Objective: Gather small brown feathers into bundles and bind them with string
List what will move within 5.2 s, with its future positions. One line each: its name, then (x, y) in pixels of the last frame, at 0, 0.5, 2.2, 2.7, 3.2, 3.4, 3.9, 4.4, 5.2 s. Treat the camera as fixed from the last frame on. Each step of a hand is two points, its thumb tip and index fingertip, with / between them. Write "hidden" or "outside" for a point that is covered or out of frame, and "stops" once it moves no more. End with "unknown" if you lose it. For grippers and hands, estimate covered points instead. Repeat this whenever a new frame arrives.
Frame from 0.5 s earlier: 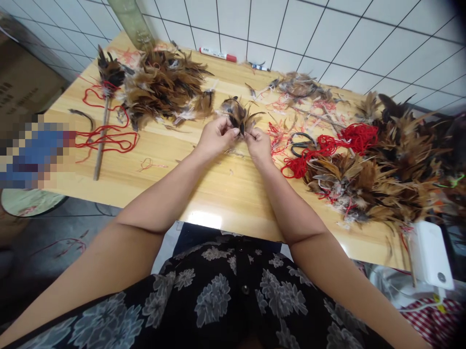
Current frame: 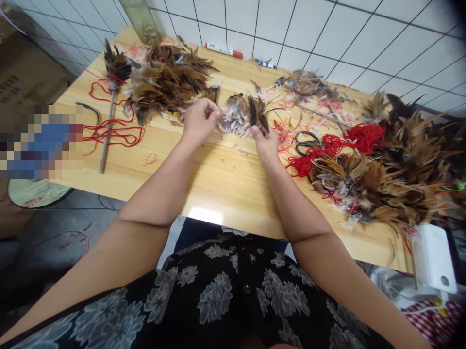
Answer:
small brown feather bundle: (257, 114) (255, 115) (252, 113) (249, 117) (247, 114) (247, 114) (239, 109) stops
left hand: (220, 112)/(218, 115) (224, 130)/(222, 127) (242, 133)/(236, 131) (242, 136)/(239, 131) (246, 133)/(243, 134) (254, 130)/(244, 135) (248, 116)/(238, 125) (240, 119)/(237, 122) (244, 127)/(236, 128)
right hand: (248, 121)/(250, 131) (246, 121)/(249, 133) (239, 124)/(243, 129) (242, 128)/(245, 130) (240, 128)/(240, 130) (239, 128)/(239, 138) (233, 128)/(237, 135) (232, 131)/(239, 137) (229, 130)/(242, 135)

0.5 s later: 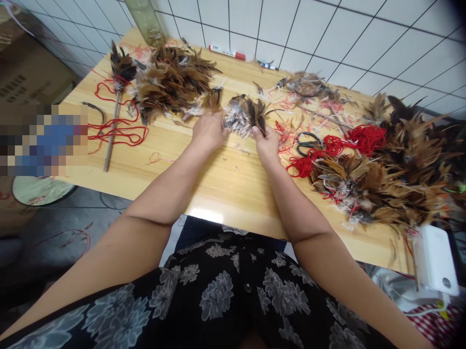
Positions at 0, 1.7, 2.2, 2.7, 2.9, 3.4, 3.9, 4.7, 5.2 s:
small brown feather bundle: (257, 115) (253, 113) (251, 118) (249, 115) (249, 114) (241, 109) (240, 108) (241, 111) (245, 115)
left hand: (226, 131)/(224, 127) (244, 133)/(238, 131) (243, 136)/(241, 131) (247, 133)/(245, 134) (256, 130)/(245, 135) (250, 117)/(240, 125) (241, 119)/(239, 122) (246, 127)/(238, 129) (249, 131)/(244, 130)
right hand: (248, 121)/(251, 134) (241, 124)/(245, 130) (244, 128)/(246, 131) (241, 128)/(241, 131) (241, 128)/(241, 138) (235, 128)/(238, 135) (234, 131)/(241, 137) (231, 130)/(244, 135) (231, 131)/(246, 141)

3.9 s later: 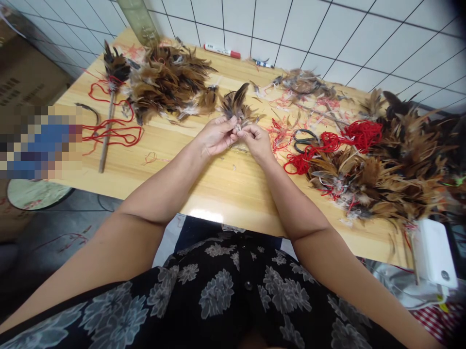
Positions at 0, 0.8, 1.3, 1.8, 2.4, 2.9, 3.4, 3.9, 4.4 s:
small brown feather bundle: (236, 106) (237, 109) (241, 113) (257, 109) (274, 104) (279, 102) (264, 104) (249, 106) (268, 103)
left hand: (238, 118)/(235, 120) (243, 125)/(235, 127) (246, 129)/(241, 128) (234, 110)/(223, 110) (244, 129)/(240, 124) (251, 123)/(247, 124) (246, 108)/(247, 111) unknown

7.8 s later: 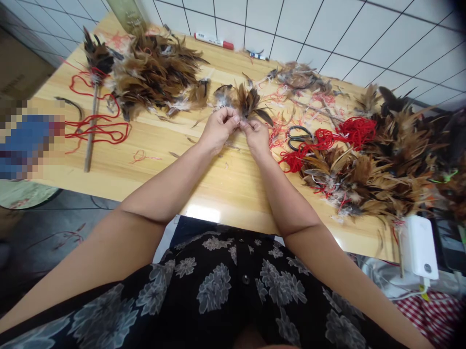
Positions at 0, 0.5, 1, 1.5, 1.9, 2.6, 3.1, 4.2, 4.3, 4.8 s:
small brown feather bundle: (246, 104) (245, 103) (236, 106) (233, 105) (233, 107) hidden hidden (265, 97) (268, 97) (256, 102)
left hand: (247, 115)/(232, 121) (254, 113)/(235, 120) (252, 124)/(235, 126) (240, 122)/(231, 123) (240, 127)/(231, 122) (314, 124)/(307, 126) (304, 108)/(305, 110) (186, 118)/(191, 123) (198, 123)/(202, 124) (226, 139)/(227, 140)
right hand: (232, 115)/(240, 130) (235, 120)/(238, 129) (233, 128)/(235, 135) (217, 123)/(229, 132) (215, 127)/(224, 129) unknown

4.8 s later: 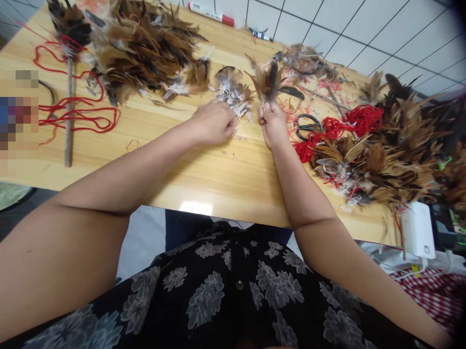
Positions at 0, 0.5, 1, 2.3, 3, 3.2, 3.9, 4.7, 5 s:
small brown feather bundle: (262, 87) (248, 93) (244, 97) (245, 85) (214, 134) (225, 95) (237, 120) (239, 91) (232, 91)
left hand: (230, 129)/(230, 130) (222, 120)/(222, 121) (225, 121)/(228, 118) (227, 119)/(225, 127) (225, 114)/(219, 121) (226, 112)/(221, 116) (237, 126)/(230, 132) (232, 116)/(222, 122) (237, 115)/(235, 122)

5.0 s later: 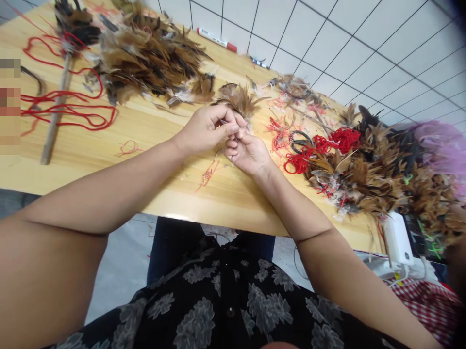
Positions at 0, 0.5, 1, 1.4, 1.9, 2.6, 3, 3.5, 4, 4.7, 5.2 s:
small brown feather bundle: (239, 104) (233, 130) (232, 133) (233, 134) (233, 133) (232, 131) (236, 132) (237, 132) (235, 128) (235, 133) (237, 134)
left hand: (244, 124)/(238, 132) (240, 128)/(240, 130) (235, 131)/(238, 133) (234, 130)/(234, 133) (246, 128)/(232, 126) (241, 132)/(229, 130) (243, 142)/(237, 128) (241, 140)/(238, 130) (244, 122)/(234, 122) (237, 133)/(233, 129) (237, 129)/(237, 127)
right hand: (227, 131)/(238, 132) (225, 135)/(237, 140) (230, 128)/(239, 141) (236, 120)/(238, 142) (230, 111)/(233, 139) (220, 130)/(233, 132) (222, 128)/(236, 134) (220, 127)/(234, 133) (218, 126)/(233, 134) (232, 123)/(238, 126) (228, 126)/(232, 128)

